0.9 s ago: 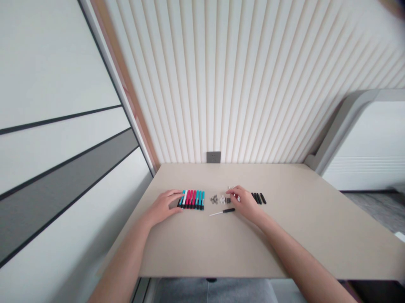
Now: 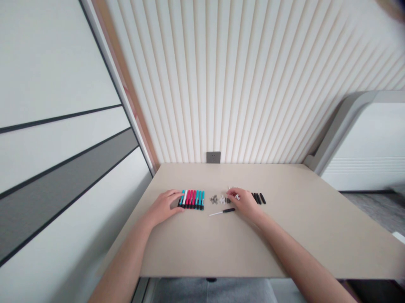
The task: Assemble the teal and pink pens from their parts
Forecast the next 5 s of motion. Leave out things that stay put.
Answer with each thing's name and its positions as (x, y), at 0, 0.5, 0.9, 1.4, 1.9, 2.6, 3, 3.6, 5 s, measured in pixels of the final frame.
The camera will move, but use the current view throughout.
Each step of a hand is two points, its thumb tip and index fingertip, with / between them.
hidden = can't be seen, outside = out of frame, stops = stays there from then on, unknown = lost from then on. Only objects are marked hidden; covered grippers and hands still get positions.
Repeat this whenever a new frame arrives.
black pen barrel: (228, 210) (228, 210) (228, 210) (228, 210) (227, 208) (224, 209) (228, 208) (228, 220) (228, 220)
white ink refill: (216, 214) (216, 214) (216, 214) (216, 214) (214, 212) (210, 208) (210, 203) (220, 198) (235, 199)
left hand: (183, 209)/(185, 196) (183, 205)/(185, 194) (203, 211)/(206, 208) (208, 219)/(208, 218) (208, 217)/(206, 217) (204, 207)/(205, 207) (198, 201)/(199, 202) (210, 204)/(211, 206) (223, 220)/(220, 220)
right hand: (229, 195)/(227, 197) (226, 195)/(223, 192) (226, 197)/(221, 191) (227, 203)/(224, 202) (225, 211)/(222, 212) (222, 212)/(216, 210) (226, 210)/(222, 211) (224, 198)/(218, 197) (238, 196)/(237, 196)

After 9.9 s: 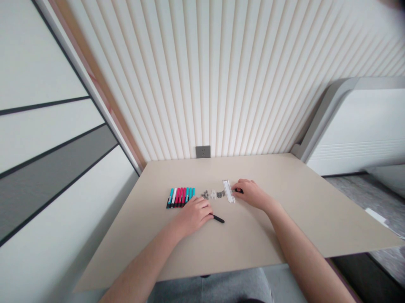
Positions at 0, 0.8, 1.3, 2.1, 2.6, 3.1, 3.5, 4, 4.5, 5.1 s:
black pen barrel: (219, 219) (219, 219) (219, 219) (219, 219) (217, 218) (211, 204) (213, 208) stops
small metal spring: hidden hidden hidden hidden hidden hidden hidden (209, 200) (222, 191) (221, 203)
left hand: (214, 217)/(212, 217) (214, 217)/(212, 217) (214, 217)/(212, 217) (214, 217)/(212, 217) (212, 215)/(211, 216) (209, 204)/(208, 205) (205, 199)/(205, 201) (209, 202)/(209, 203) (211, 210)/(213, 210) (211, 210)/(213, 211)
right hand: (233, 193)/(232, 193) (233, 195)/(231, 193) (232, 200)/(230, 192) (233, 201)/(230, 194) (229, 198)/(227, 193) (216, 208)/(213, 209) (217, 210)/(215, 210) (213, 202)/(211, 204) (225, 191)/(226, 192) (222, 199)/(223, 198)

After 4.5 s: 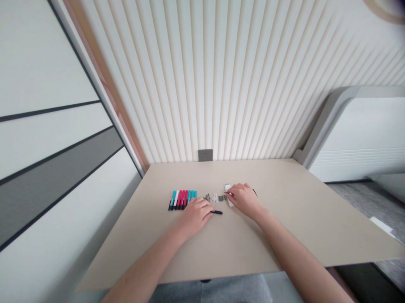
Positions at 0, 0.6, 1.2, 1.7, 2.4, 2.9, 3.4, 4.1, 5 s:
small metal spring: (224, 194) (223, 207) (222, 209) (224, 197) (225, 197) (224, 199) (224, 198) hidden hidden
right hand: (227, 195)/(228, 196) (224, 203)/(225, 202) (225, 210)/(224, 210) (228, 196)/(229, 200) (229, 192)/(230, 196) (226, 200)/(224, 197) (227, 199)/(225, 197) (226, 200)/(223, 195) (227, 201)/(226, 198)

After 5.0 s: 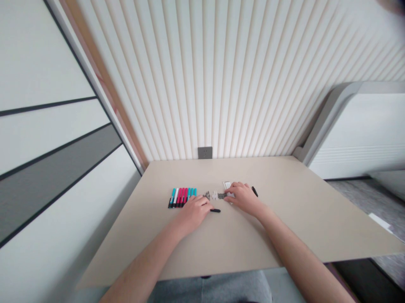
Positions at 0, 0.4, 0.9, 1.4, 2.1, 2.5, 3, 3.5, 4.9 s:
black pen barrel: (215, 210) (215, 210) (215, 210) (215, 210) (215, 210) (215, 210) (215, 210) (215, 210) (265, 187)
left hand: (210, 210)/(214, 211) (210, 210)/(214, 211) (210, 210)/(215, 211) (210, 210)/(214, 211) (210, 210)/(214, 211) (210, 210)/(214, 211) (210, 211)/(214, 211) (209, 210)/(214, 211) (165, 188)/(167, 187)
right hand: (226, 198)/(225, 195) (224, 199)/(223, 192) (220, 198)/(219, 194) (220, 198)/(219, 194) (226, 198)/(225, 193) (225, 198)/(225, 195) (225, 198)/(224, 195) (224, 197)/(222, 195) (267, 192)/(262, 190)

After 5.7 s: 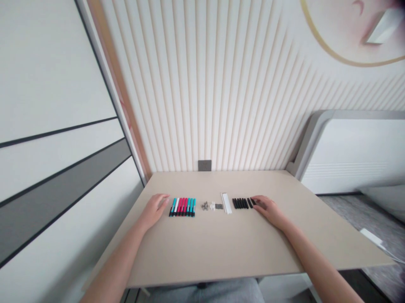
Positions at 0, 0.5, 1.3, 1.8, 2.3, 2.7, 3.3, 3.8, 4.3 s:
teal pen body with black end: (173, 206) (173, 206) (173, 206) (173, 206) (173, 206) (173, 207) (171, 205) (170, 197) (192, 191)
left hand: (168, 200)/(170, 197) (169, 201)/(170, 199) (168, 201)/(170, 199) (169, 202)/(170, 200) (174, 219)/(175, 199) (173, 218)/(176, 198) (167, 212)/(173, 201) (166, 201)/(169, 199) (185, 194)/(188, 191)
right hand: (256, 206)/(252, 199) (256, 206)/(252, 198) (261, 203)/(255, 201) (265, 202)/(260, 202) (265, 202)/(260, 202) (264, 202)/(260, 202) (265, 203)/(261, 203) (265, 199)/(260, 199) (211, 204)/(213, 204)

